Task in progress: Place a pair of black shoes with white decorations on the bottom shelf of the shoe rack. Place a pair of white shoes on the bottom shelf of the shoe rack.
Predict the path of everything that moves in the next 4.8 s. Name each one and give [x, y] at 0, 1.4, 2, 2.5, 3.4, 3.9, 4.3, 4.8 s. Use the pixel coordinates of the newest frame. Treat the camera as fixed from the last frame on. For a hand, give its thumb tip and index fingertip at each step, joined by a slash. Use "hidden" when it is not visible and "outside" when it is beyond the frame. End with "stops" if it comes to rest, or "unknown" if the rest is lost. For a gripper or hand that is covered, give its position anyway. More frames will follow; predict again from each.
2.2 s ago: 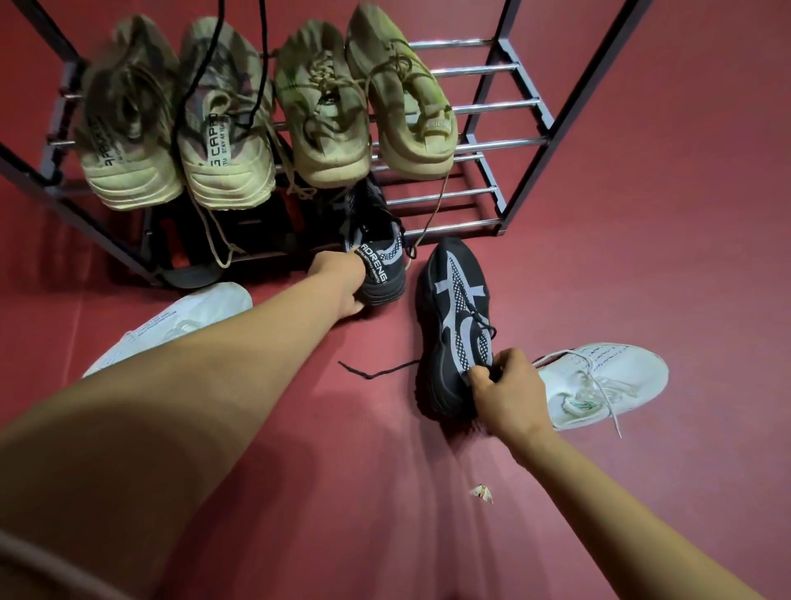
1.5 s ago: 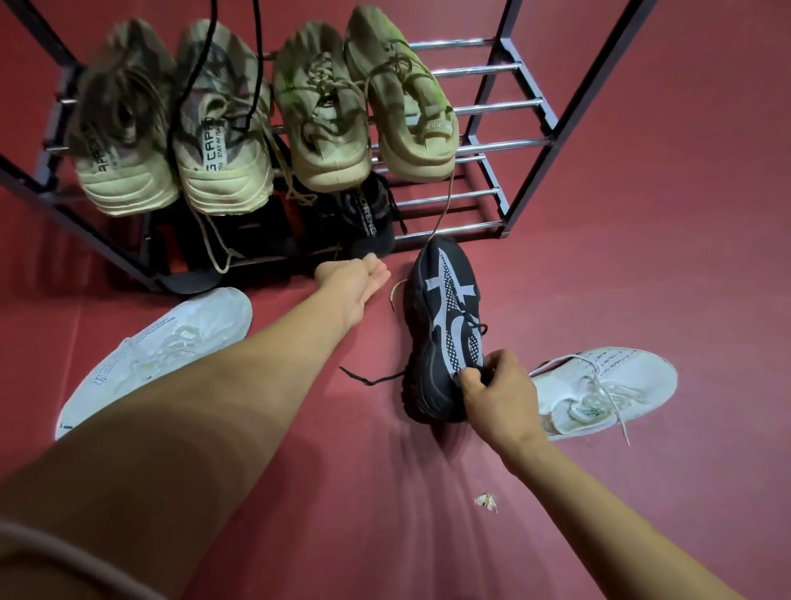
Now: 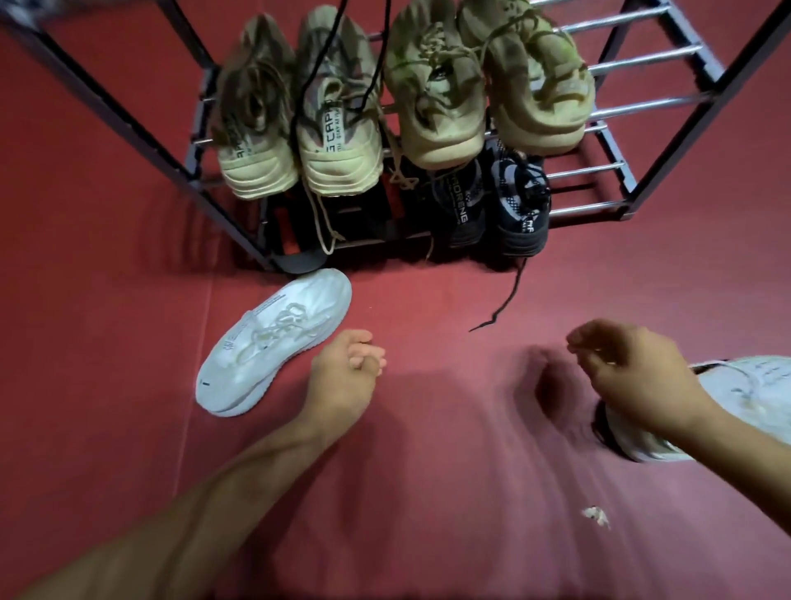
plain white sneaker: [274, 340] [331, 347] [365, 355] [404, 370] [412, 384] [499, 372] [615, 412] [589, 398]
white sneaker with green logo: [723, 406] [708, 410] [529, 383] [518, 379] [496, 392] [492, 502] [495, 372] [493, 388]
left hand: [365, 359]/[371, 340] [376, 368]/[355, 344] [393, 386]/[377, 359] [451, 391]/[429, 361] [419, 419]/[391, 391] [491, 400]/[480, 374] [539, 422]/[529, 396] [490, 447]/[472, 418]
right hand: [583, 359]/[565, 352] [665, 504]/[706, 457] [546, 492]/[538, 462] [541, 405]/[577, 396] [525, 420]/[526, 417] [592, 394]/[550, 378] [632, 449]/[619, 444] [531, 419]/[574, 442]

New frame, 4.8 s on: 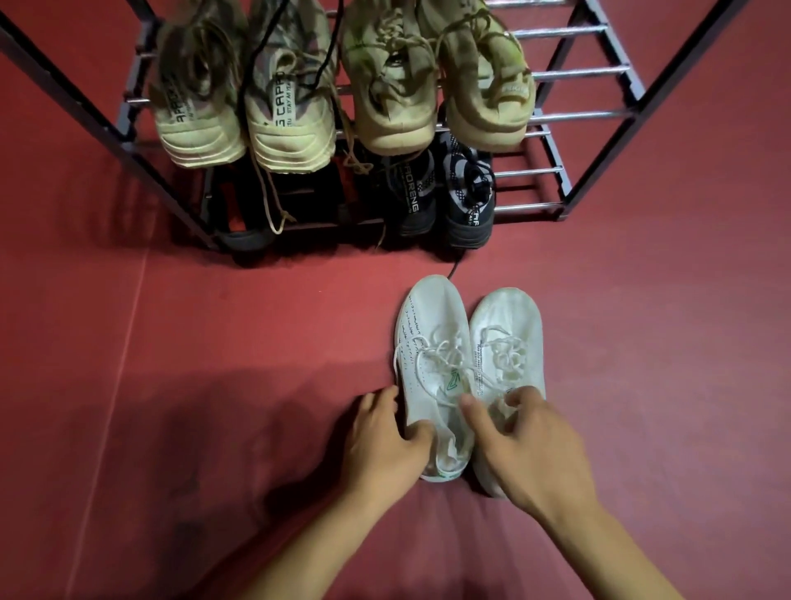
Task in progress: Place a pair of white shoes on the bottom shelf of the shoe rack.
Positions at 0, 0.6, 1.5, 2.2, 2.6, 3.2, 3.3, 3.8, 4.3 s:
plain white sneaker: [507, 371] [545, 363] [583, 219] [760, 94] [690, 85] hidden hidden hidden hidden
white sneaker with green logo: [434, 371] [470, 361] [494, 239] [613, 142] [551, 69] hidden hidden hidden hidden
left hand: [428, 425]/[413, 399] [449, 418]/[436, 378] [413, 480]/[399, 415] [415, 485]/[397, 417] [416, 490]/[401, 416] unknown
right hand: [464, 398]/[501, 419] [502, 390]/[510, 410] [538, 237]/[567, 254] [669, 158]/[749, 196] [618, 62]/[677, 71] unknown

